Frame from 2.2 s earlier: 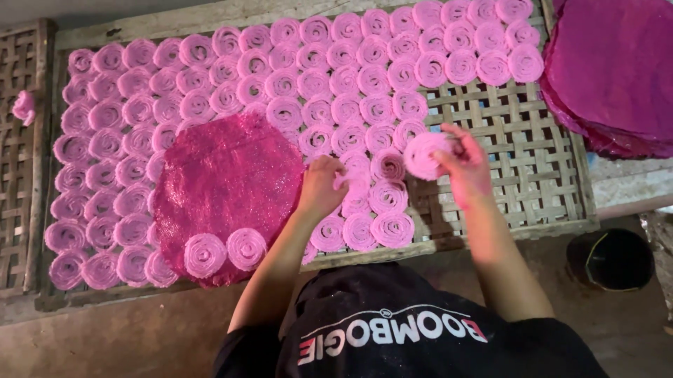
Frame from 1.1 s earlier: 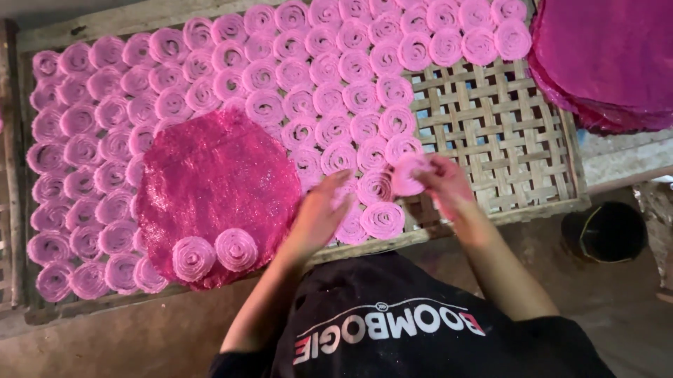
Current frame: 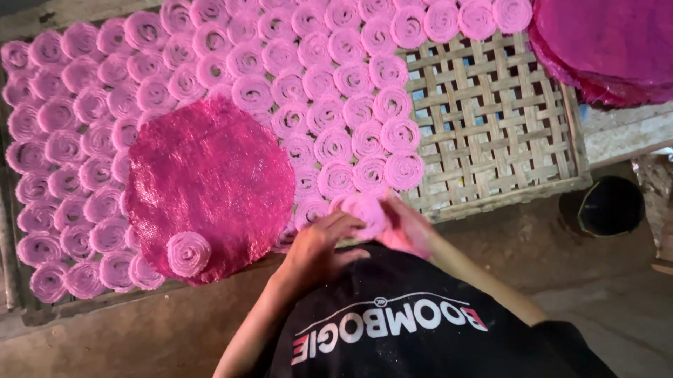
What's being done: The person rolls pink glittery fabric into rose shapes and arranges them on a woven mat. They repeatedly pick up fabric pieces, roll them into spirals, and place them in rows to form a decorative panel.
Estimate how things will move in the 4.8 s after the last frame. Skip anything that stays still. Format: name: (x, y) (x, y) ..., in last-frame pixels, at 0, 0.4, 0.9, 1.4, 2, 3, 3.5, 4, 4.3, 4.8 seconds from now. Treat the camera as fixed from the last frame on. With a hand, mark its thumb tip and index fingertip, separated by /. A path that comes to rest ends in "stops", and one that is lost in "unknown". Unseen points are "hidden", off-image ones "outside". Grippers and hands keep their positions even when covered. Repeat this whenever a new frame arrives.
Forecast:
round magenta mesh sheet: (209, 189) (209, 189) (209, 189) (209, 189) (211, 196) outside (610, 13) hidden hidden hidden
pink spiral rose: (363, 215) (415, 201) (410, 213) (410, 213) (410, 213) (410, 213) (410, 213) hidden hidden hidden
pink spiral rose: (188, 253) (198, 245) (238, 239) (433, 101) (411, 66) (408, 86) (408, 86) hidden hidden hidden
left hand: (351, 249)/(349, 225) (195, 248)/(187, 226) (231, 240)/(231, 231) (203, 224)/(161, 223) (175, 247)/(139, 250) (202, 259)/(203, 244) (208, 288)/(192, 278) outside outside outside
right hand: (386, 201)/(369, 205) (422, 206)/(420, 196) (363, 215)/(349, 205) (431, 102)/(429, 92) (413, 65)/(422, 59) outside (646, 26)/outside (109, 329)/(89, 329) outside outside

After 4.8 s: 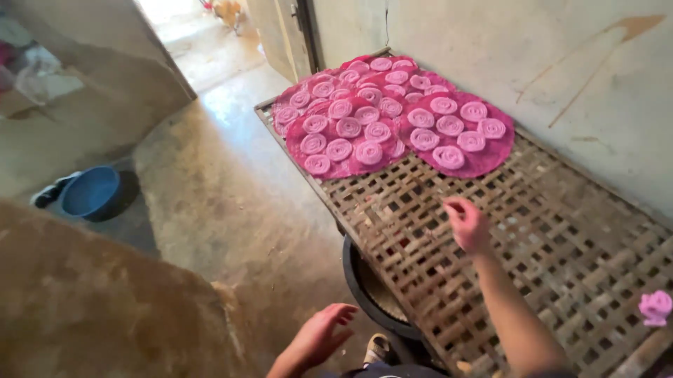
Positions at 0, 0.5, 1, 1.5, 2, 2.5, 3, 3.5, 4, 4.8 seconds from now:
round magenta mesh sheet: (457, 133) (467, 156) (395, 103) (330, 132) (325, 146) (328, 145) (325, 112) (340, 115) (354, 128) (369, 179)
round magenta mesh sheet: (345, 139) (345, 139) (345, 139) (345, 139) (320, 150) (322, 147) (318, 107) (333, 113) (346, 126) (359, 174)
left hand: (347, 331)/(350, 308) (309, 192)/(311, 183) (320, 115)/(331, 124) (299, 128)/(305, 116) (295, 118)/(296, 110) (304, 115)/(304, 113) (313, 66)/(319, 64) (318, 72)/(323, 70) (327, 91)/(327, 85) (377, 111)/(383, 112)
right hand: (451, 210)/(449, 204) (418, 169)/(421, 166) (377, 126)/(378, 124) (370, 155)/(380, 154) (373, 181)/(393, 187) (362, 180)/(372, 191) (367, 139)/(381, 141) (373, 161)/(385, 164) (384, 162)/(392, 168) (418, 233)/(443, 242)

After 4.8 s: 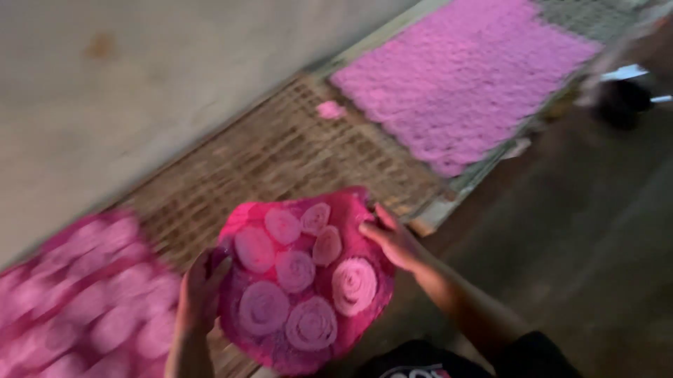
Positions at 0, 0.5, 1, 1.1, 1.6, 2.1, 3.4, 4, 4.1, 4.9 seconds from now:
round magenta mesh sheet: (303, 275) (569, 125) (605, 25) (595, 8) (554, 2) stops
round magenta mesh sheet: (303, 281) outside outside outside hidden hidden hidden hidden hidden hidden
pink spiral rose: (316, 218) (316, 218) (316, 218) (316, 218) (316, 218) outside outside outside stops
pink spiral rose: (327, 246) (327, 246) (327, 246) (327, 246) outside outside outside outside outside outside
pink spiral rose: (353, 286) (353, 286) (353, 286) (353, 286) (585, 5) (570, 20) outside outside outside outside
left hand: (229, 261)/(230, 256) (501, 91)/(499, 87) outside outside (575, 15)/(564, 6) (560, 25)/(550, 23) outside/(540, 5) outside outside outside
right hand: (363, 223)/(367, 206) (671, 79)/(666, 67) outside outside outside outside outside outside outside outside

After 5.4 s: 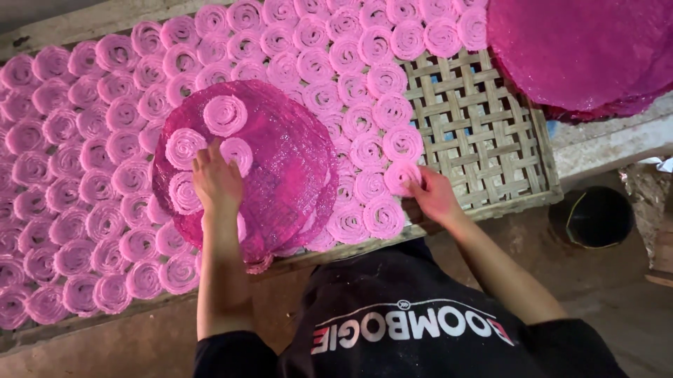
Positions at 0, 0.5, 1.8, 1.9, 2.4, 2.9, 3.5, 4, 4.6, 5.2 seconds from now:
pink spiral rose: (236, 156) (319, 177) (401, 203) stops
pink spiral rose: (225, 116) (225, 116) (360, 137) (376, 118) (392, 74) (393, 71) (400, 63) stops
pink spiral rose: (186, 148) (186, 148) (186, 148) (186, 148) (171, 149) (171, 148) (398, 112) (404, 96) (411, 94) (411, 94)
pink spiral rose: (185, 192) (185, 192) (185, 192) (185, 192) (185, 192) (185, 192) (185, 192) (182, 188) (368, 154) (412, 128)
pink spiral rose: (231, 227) (231, 227) (231, 227) (231, 227) (231, 227) (231, 227) (231, 227) (231, 227) (231, 227) (210, 220)
left hand: (233, 163)/(214, 143) (314, 191)/(310, 179) (331, 152)/(324, 138) (284, 149)/(281, 134) (166, 149)/(146, 140) (165, 145)/(149, 137) (217, 152)/(195, 140) (176, 187)/(160, 180) (312, 179)/(298, 163) (205, 218)/(187, 214)
right hand: (409, 183)/(409, 174) (386, 184)/(371, 188) (373, 122)/(356, 125) (389, 110)/(379, 103) (396, 73)/(399, 59) (394, 76)/(407, 49) (407, 107)/(400, 97) (411, 95)/(414, 76) (382, 141)/(369, 142) (418, 128)/(420, 109)

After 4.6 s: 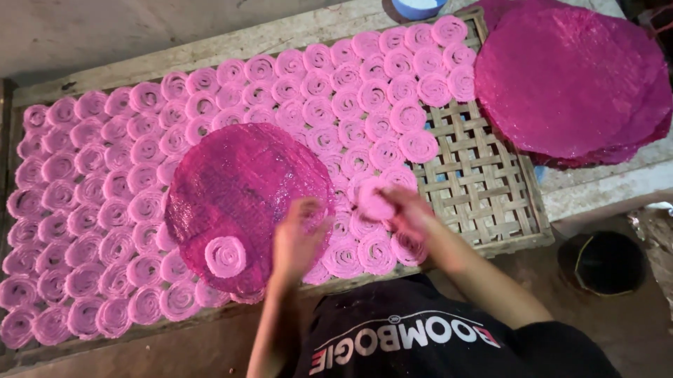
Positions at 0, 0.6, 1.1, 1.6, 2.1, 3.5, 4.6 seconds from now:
round magenta mesh sheet: (249, 207) (249, 207) (249, 207) (249, 207) (249, 207) (253, 209) (535, 85)
pink spiral rose: (375, 198) (418, 176) (404, 181) stops
pink spiral rose: (225, 256) (220, 256) (357, 237) (392, 210) (392, 215) (426, 207) (406, 209)
left hand: (320, 222)/(307, 205) (216, 255)/(199, 249) (345, 253)/(346, 241) (337, 219)/(338, 205) (379, 233)/(388, 225) (323, 219)/(304, 201) (270, 218)/(257, 215)
right hand: (389, 187)/(377, 187) (424, 175)/(426, 158) (378, 220)/(358, 224) (419, 201)/(417, 194) (397, 212)/(400, 204) (443, 204)/(447, 186) (594, 119)/(601, 112)

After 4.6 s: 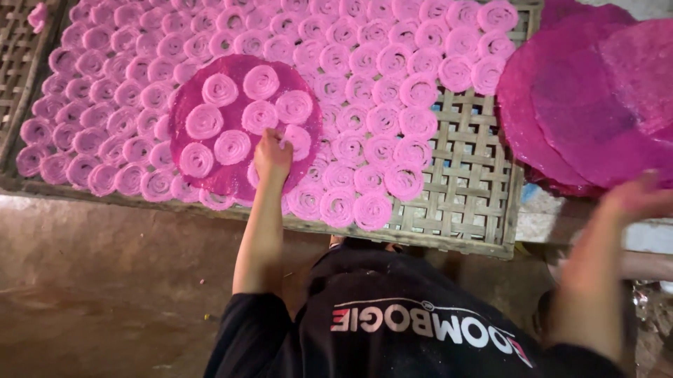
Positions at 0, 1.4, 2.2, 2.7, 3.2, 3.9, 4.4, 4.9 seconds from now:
round magenta mesh sheet: (615, 100) outside stops
pink spiral rose: (296, 142) (421, 214) (441, 211) stops
pink spiral rose: (258, 173) (280, 172) (486, 118) (470, 96) (495, 93) stops
pink spiral rose: (294, 106) (294, 106) (319, 102) (313, 106) (419, 141) (477, 131) (486, 130) (486, 130)
pink spiral rose: (260, 117) (260, 117) (260, 117) (260, 117) (260, 117) (286, 120) (434, 157) (481, 158)
pink spiral rose: (261, 82) (261, 82) (261, 82) (261, 82) (261, 82) (261, 82) (261, 82) (295, 73)
left hand: (290, 144)/(279, 136) (274, 177)/(259, 161) (331, 106)/(323, 85) (305, 105)/(302, 93) (345, 132)/(343, 118) (280, 117)/(271, 108) (378, 137)/(383, 122) (285, 77)/(276, 65)
right hand: (662, 160)/(672, 155) (431, 214)/(434, 199) (483, 119)/(485, 111) (468, 103)/(487, 83) (438, 136)/(432, 131) (484, 133)/(500, 116) (453, 158)/(447, 148) (482, 163)/(498, 147)

